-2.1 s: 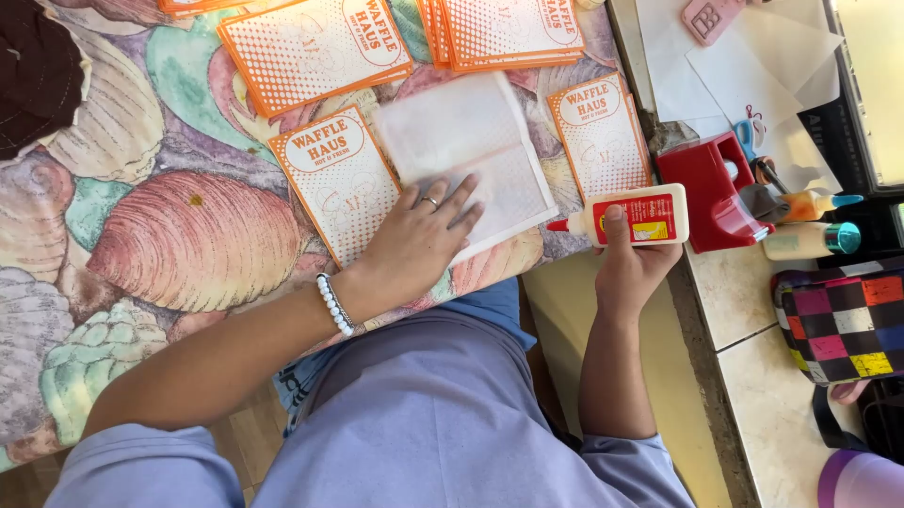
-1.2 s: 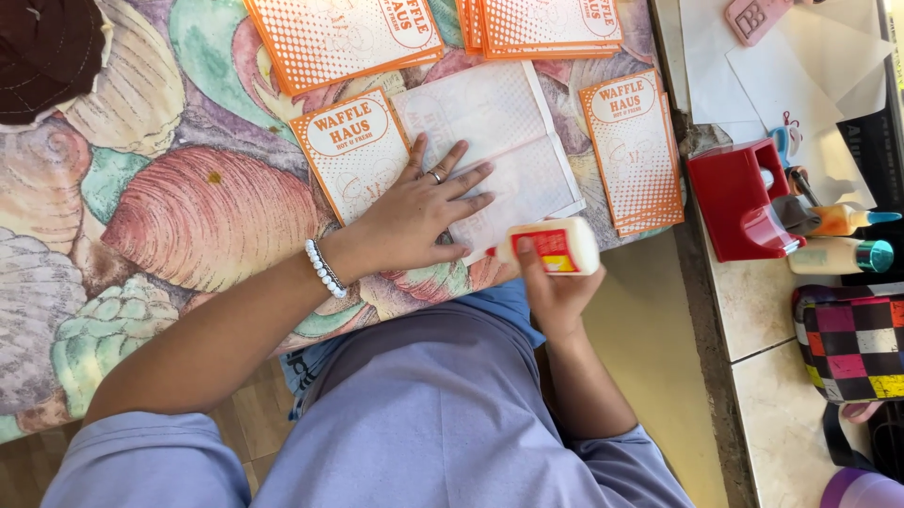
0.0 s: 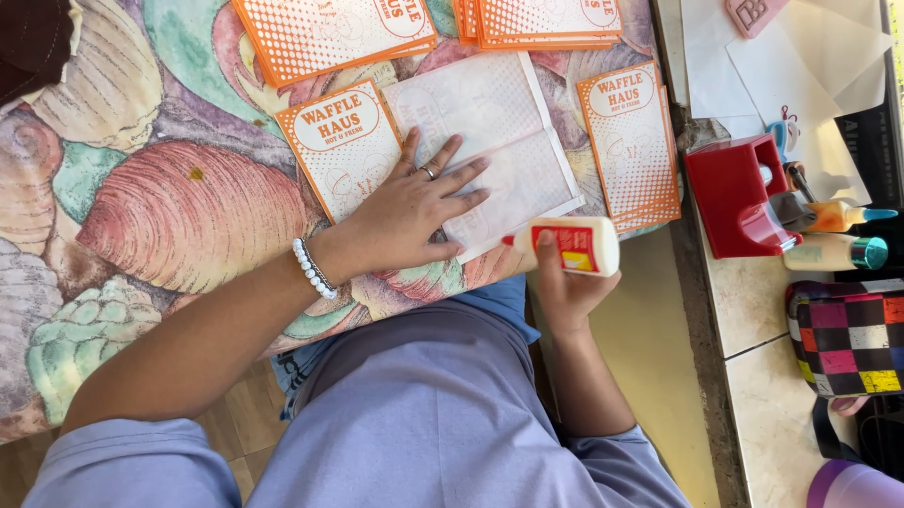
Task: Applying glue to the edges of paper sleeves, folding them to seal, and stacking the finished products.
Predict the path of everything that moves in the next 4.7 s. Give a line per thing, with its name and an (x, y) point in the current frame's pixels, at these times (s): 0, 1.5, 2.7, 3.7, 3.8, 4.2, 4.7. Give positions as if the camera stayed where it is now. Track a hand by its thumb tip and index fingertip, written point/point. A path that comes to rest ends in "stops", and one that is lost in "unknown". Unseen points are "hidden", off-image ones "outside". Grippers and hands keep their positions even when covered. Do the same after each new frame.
white glue bottle with red tip: (568, 244) (660, 215) (757, 309) (754, 294) (755, 296) (774, 309) (774, 309)
orange and white paper sleeve: (482, 147) (480, 148) (495, 147) (489, 148) (489, 147) (495, 144) (545, 214)
left hand: (459, 248)/(486, 194) (460, 248)/(486, 196) (467, 147)/(439, 47) (458, 124)/(454, 96) (464, 137)/(454, 98) (453, 138)/(453, 46) (505, 218)/(537, 175)
right hand: (543, 226)/(557, 234) (641, 196)/(670, 193) (780, 306)/(845, 327) (717, 275)/(793, 280) (717, 278)/(794, 284) (738, 239)/(786, 209) (703, 220)/(736, 193)

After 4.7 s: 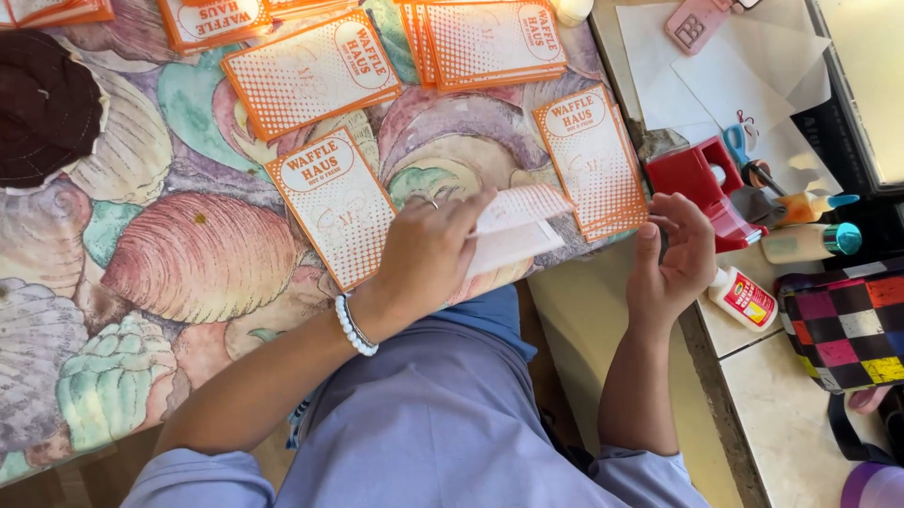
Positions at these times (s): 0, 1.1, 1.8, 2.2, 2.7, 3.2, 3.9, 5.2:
orange and white paper sleeve: (506, 230) (524, 269) (504, 271) (503, 272) (504, 280) (502, 293) (506, 314) (487, 269)
left hand: (471, 237)/(492, 196) (522, 285)/(513, 251) (469, 241)/(467, 227) (467, 243)/(465, 234) (473, 253)/(473, 251) (491, 270)/(488, 268) (484, 274)/(483, 271) (452, 262)/(454, 254)
right hand: (649, 221)/(677, 194) (546, 286)/(631, 235) (550, 250)/(626, 199) (552, 247)/(617, 201) (517, 285)/(571, 198) (522, 271)/(581, 209) (553, 271)/(617, 211) (609, 274)/(634, 170)

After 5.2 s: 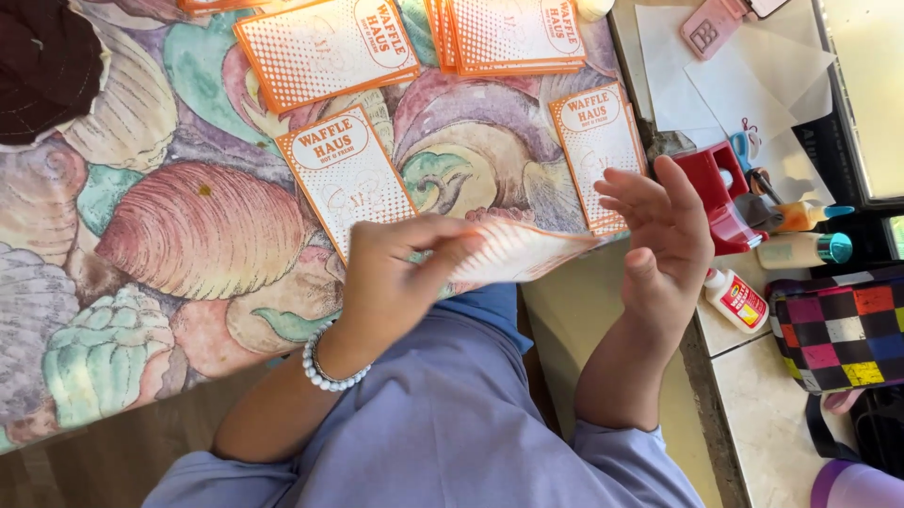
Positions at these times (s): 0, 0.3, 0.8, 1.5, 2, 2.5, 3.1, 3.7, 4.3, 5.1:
orange and white paper sleeve: (516, 250) (519, 236) (518, 260) (504, 241) (489, 254) (503, 247) (503, 248) (528, 231) (518, 258) (515, 263)
left hand: (481, 241)/(483, 233) (436, 220)/(437, 214) (453, 219)/(449, 211) (473, 249)/(490, 223) (484, 300)/(479, 235) (468, 302)/(466, 238) (481, 299)/(474, 228) (456, 283)/(448, 223) (530, 284)/(517, 220) (497, 263)/(489, 244)
right hand: (638, 261)/(667, 158) (598, 229)/(668, 176) (608, 234)/(707, 189) (541, 195)/(551, 171) (478, 250)/(469, 218) (559, 206)/(544, 190) (573, 242)/(596, 213) (590, 233)/(631, 205) (579, 265)/(611, 203) (614, 282)/(527, 248)

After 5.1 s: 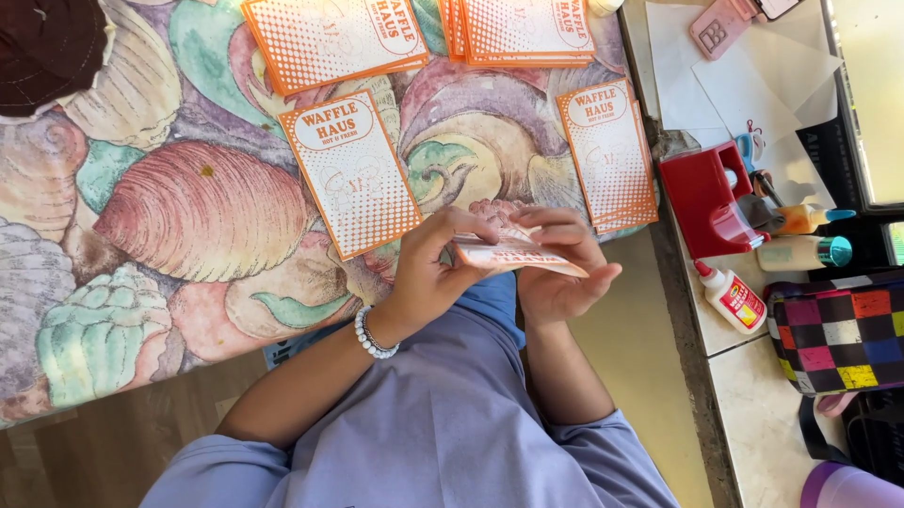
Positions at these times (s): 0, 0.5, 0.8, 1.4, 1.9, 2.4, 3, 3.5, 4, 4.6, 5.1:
orange and white paper sleeve: (518, 255) (527, 258) (525, 258) (505, 259) (489, 252) (501, 256) (518, 257) (487, 331) (452, 332) (492, 151) (598, 166)
left hand: (501, 255)/(493, 235) (503, 253)/(499, 249) (503, 251)/(497, 247) (539, 272)/(449, 237) (504, 240)/(437, 225) (481, 250)/(467, 235) (472, 242)/(505, 229) (499, 281)/(403, 271) (508, 293)/(369, 268) (527, 246)/(427, 153) (373, 224)/(327, 160)
right hand: (617, 276)/(531, 241) (549, 260)/(553, 267) (547, 261)/(546, 270) (539, 255)/(543, 268) (525, 270)/(529, 278) (506, 273)/(547, 310) (529, 274)/(580, 287) outside/(698, 479) (578, 398)/(620, 357) (525, 245)/(550, 216) (666, 197)/(658, 182)

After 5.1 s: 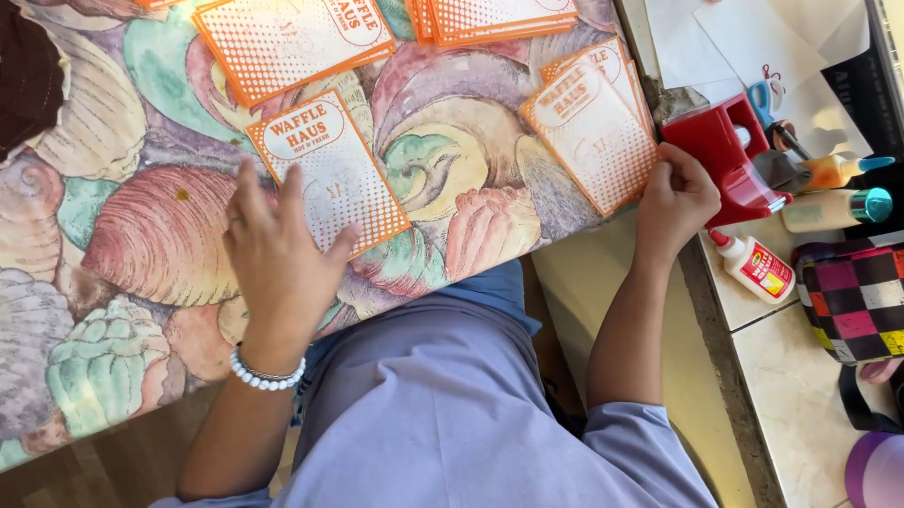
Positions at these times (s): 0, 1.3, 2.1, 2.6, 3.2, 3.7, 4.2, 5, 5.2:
white glue bottle with red tip: (759, 268) (759, 268) (759, 268) (737, 262) (730, 277) (682, 304) (524, 237) (477, 222) (459, 222)
orange and white paper sleeve: (593, 137) (611, 121) stops
orange and white paper sleeve: (331, 176) (441, 168) (454, 135) (461, 128) (452, 137) stops
left hand: (354, 228)/(295, 169) (364, 232)/(378, 164) (427, 208)/(418, 186) (464, 198)/(491, 161) (436, 197)/(456, 162) (424, 221)/(447, 180) stops
right hand: (669, 164)/(659, 149) (431, 245)/(436, 224) (552, 149)/(538, 157) (698, 271)/(752, 241) (730, 291)/(742, 270) (720, 316)/(725, 292) (508, 237)/(533, 217) (462, 212)/(486, 196) (445, 217)/(468, 199)

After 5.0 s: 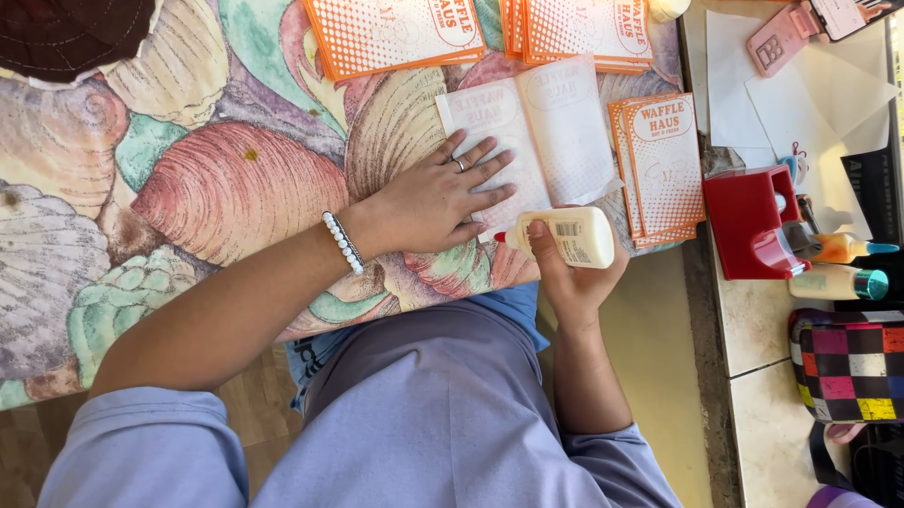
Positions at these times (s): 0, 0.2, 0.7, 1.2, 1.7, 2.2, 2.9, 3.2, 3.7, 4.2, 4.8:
white glue bottle with red tip: (565, 237) (547, 234) (551, 237) (555, 240) (574, 230) (600, 228) (585, 229) (686, 235) (708, 244) (617, 247) (582, 244)
orange and white paper sleeve: (531, 144) (530, 144) (532, 143) (531, 142) (532, 140) (532, 140) (531, 139) (496, 141) (493, 157) stops
left hand: (483, 227)/(515, 189) (484, 228)/(515, 190) (484, 228)/(514, 190) (483, 227)/(514, 190) (483, 229)/(516, 189) (483, 227)/(516, 189) (484, 228)/(515, 189) (487, 228)/(507, 200) (509, 234)/(527, 204) (503, 225)/(527, 194) (478, 244)/(509, 192)
right hand: (530, 223)/(557, 212) (513, 225)/(539, 212) (516, 227)/(541, 218) (521, 225)/(547, 218) (551, 213)/(570, 208) (580, 208)/(590, 210) (563, 214)/(581, 213) (686, 209)/(724, 222) (709, 225)/(722, 223) (581, 234)/(604, 226) (549, 231)/(571, 222)

